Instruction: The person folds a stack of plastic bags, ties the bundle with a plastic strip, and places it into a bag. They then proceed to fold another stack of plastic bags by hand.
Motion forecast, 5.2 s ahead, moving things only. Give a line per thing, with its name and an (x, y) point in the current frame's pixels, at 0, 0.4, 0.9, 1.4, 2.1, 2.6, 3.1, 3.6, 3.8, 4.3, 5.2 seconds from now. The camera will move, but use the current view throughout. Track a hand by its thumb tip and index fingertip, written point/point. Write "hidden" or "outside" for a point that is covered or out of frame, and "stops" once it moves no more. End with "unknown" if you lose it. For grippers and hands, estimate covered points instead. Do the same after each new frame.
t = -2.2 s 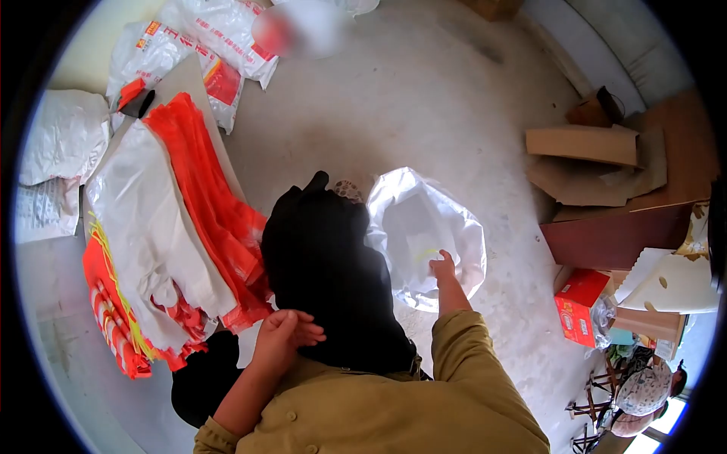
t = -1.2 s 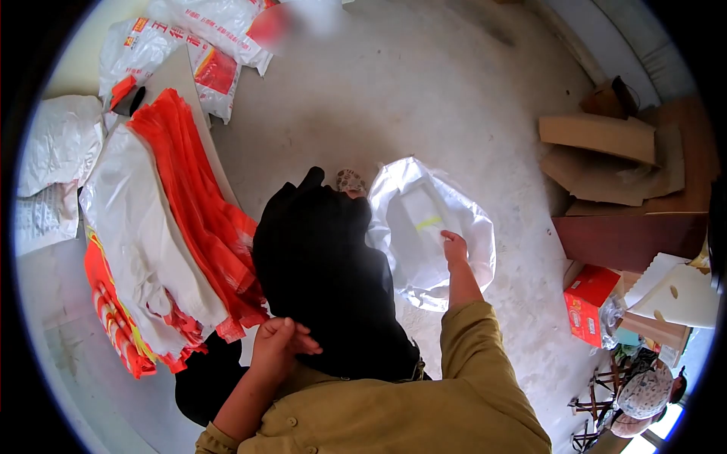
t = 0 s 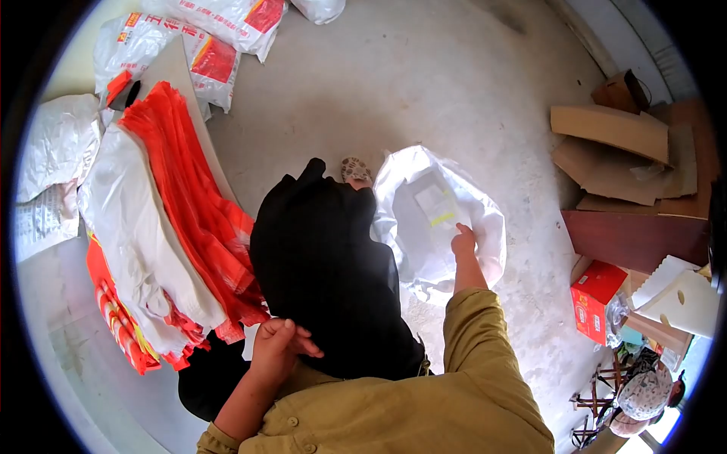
left hand: (284, 319)/(304, 333) (287, 318)/(304, 333) (294, 320)/(313, 333) (291, 346)/(307, 352) (195, 324)/(167, 303) (188, 316)/(177, 304) (175, 317)/(169, 308) (137, 306)/(109, 289) (139, 294)/(112, 270) (144, 269)/(139, 259) (151, 299)/(112, 268)
right hand: (456, 236)/(454, 225) (433, 253)/(429, 245) (419, 210)/(420, 201) (246, 247)/(237, 243) (202, 300)/(197, 295) (199, 300)/(195, 292) (190, 305)/(170, 285) (146, 277)/(141, 271) (143, 271)/(137, 262) (154, 279)/(152, 271) (172, 290)/(165, 264)

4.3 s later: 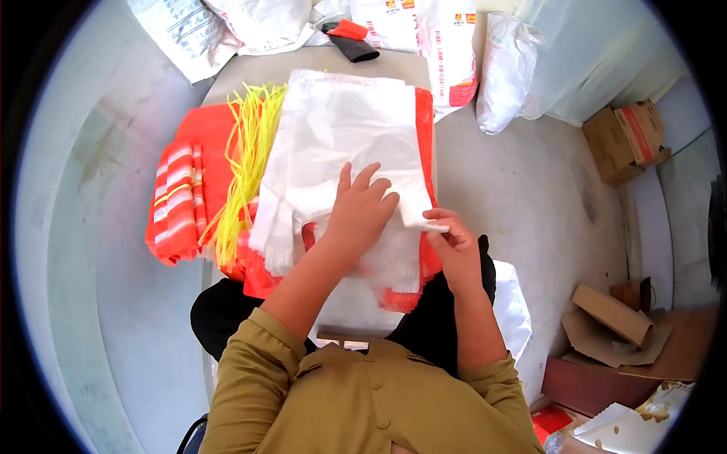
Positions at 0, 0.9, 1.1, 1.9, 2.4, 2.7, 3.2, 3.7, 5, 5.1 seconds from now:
left hand: (381, 207)/(391, 199) (361, 230)/(364, 177) (335, 232)/(322, 171) (304, 227)/(299, 189) (289, 220)/(282, 193) (286, 189)/(288, 181) (260, 247)/(265, 249) (297, 243)/(300, 231) (357, 223)/(355, 198) (356, 223)/(355, 206)
right hand: (431, 231)/(425, 223) (412, 245)/(409, 223) (412, 257)/(406, 241) (418, 255)/(415, 245) (420, 257)/(417, 246) (425, 257)/(421, 250) (424, 258)/(420, 249) (425, 262)/(420, 251) (436, 265)/(430, 257) (437, 269)/(432, 262)

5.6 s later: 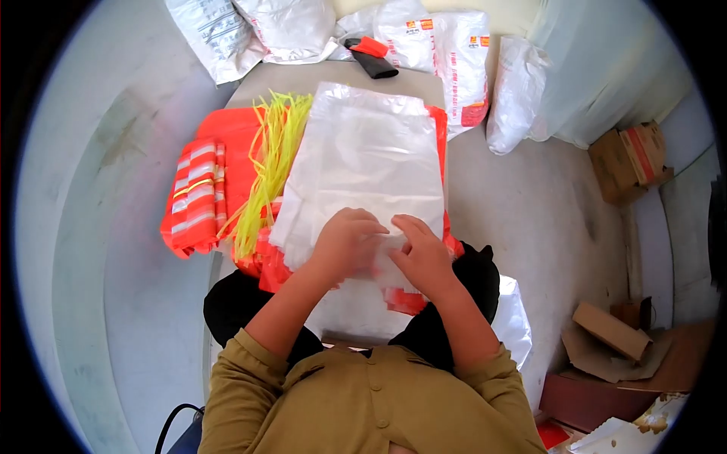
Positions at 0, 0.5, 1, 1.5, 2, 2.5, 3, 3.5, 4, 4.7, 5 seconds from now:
left hand: (374, 237)/(381, 232) (315, 197)/(315, 188) (327, 254)/(311, 221) (333, 245)/(338, 226) (380, 205)/(378, 207) (368, 236)/(381, 213) (373, 237)/(381, 224) (376, 226)/(380, 219) (373, 237)/(379, 228) (370, 251)/(379, 242) (370, 252)/(382, 241)
right hand: (397, 249)/(398, 228) (393, 220)/(393, 214) (389, 244)/(386, 235) (393, 256)/(384, 251) (391, 262)/(384, 253) (391, 249)/(384, 241) (394, 233)/(391, 224) (447, 210)/(451, 194) (442, 282)/(447, 252) (400, 203)/(390, 200) (390, 215)/(382, 198)

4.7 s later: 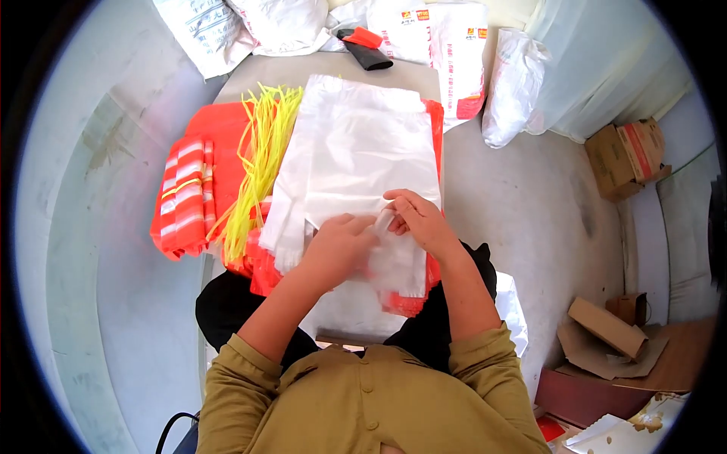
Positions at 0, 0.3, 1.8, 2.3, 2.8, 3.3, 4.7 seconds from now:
thin stack of white plastic bags: (373, 171) (372, 170) (377, 169) (376, 166) (375, 166) (372, 195) (377, 184)
left hand: (364, 255)/(373, 245) (364, 255)/(376, 244) (363, 239)/(373, 218) (359, 231)/(369, 212) (339, 224)/(353, 208) (328, 225)/(323, 216) (324, 201)/(317, 205)
right hand: (395, 204)/(385, 201) (384, 216)/(376, 198) (392, 239)/(385, 224) (397, 228)/(388, 214) (396, 225)/(387, 214) (400, 222)/(408, 221) (433, 152)/(435, 154)

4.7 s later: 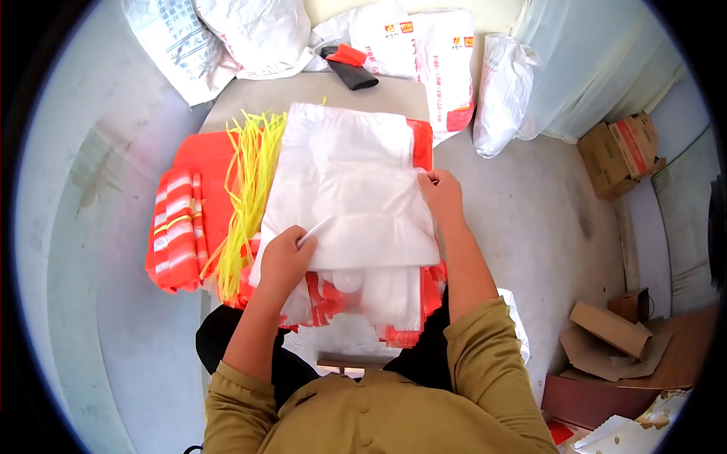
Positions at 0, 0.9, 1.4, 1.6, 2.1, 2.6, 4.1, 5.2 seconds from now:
thin stack of white plastic bags: (366, 218) (351, 223) (350, 221) (353, 220) (362, 237) (365, 225) (429, 211) (389, 265)
left hand: (312, 240)/(306, 243) (314, 240)/(304, 228) (326, 269)/(342, 236) (314, 262)/(333, 236) (313, 234)/(307, 218) (316, 219)/(303, 189) (375, 252)/(377, 234) (376, 313)/(361, 272)
right hand: (422, 179)/(425, 180) (388, 268)/(377, 234) (398, 263)/(379, 233) (405, 256)/(383, 233) (417, 233)/(422, 226) (414, 207)/(418, 202) (479, 224)/(500, 187) (397, 269)/(408, 233)

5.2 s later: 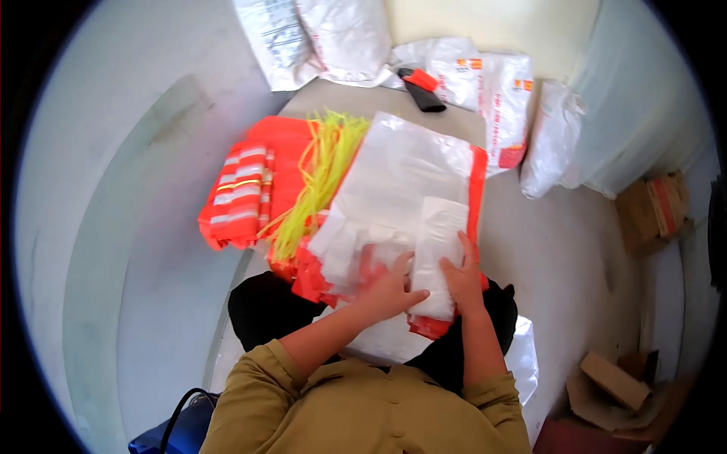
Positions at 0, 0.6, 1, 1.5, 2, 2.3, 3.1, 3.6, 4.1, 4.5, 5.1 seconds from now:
thin stack of white plastic bags: (437, 257) (437, 259) (473, 250) (441, 259) stops
yellow plastic strip: hidden hidden (375, 197) (387, 221) (397, 220) (405, 218) (415, 224) (470, 252) (475, 249) (477, 257) (469, 250)
left hand: (421, 292)/(413, 257) (323, 211)/(316, 205) (390, 226)/(411, 245) (433, 260)/(440, 261) (437, 265)/(442, 259) (442, 261)/(445, 252) (395, 232)/(405, 214) (400, 228)/(403, 218) (398, 232)/(397, 230) (403, 259)/(411, 254) (420, 254)/(426, 250)
right hand: (444, 262)/(458, 233) (449, 263)/(464, 234) (482, 248)/(485, 231) (458, 261)/(472, 233) (466, 276)/(469, 254) (467, 274)/(462, 260) (476, 265)/(478, 251) (510, 274)/(509, 270) (506, 279)/(505, 279) (495, 280)/(494, 290) (469, 257)/(466, 243)

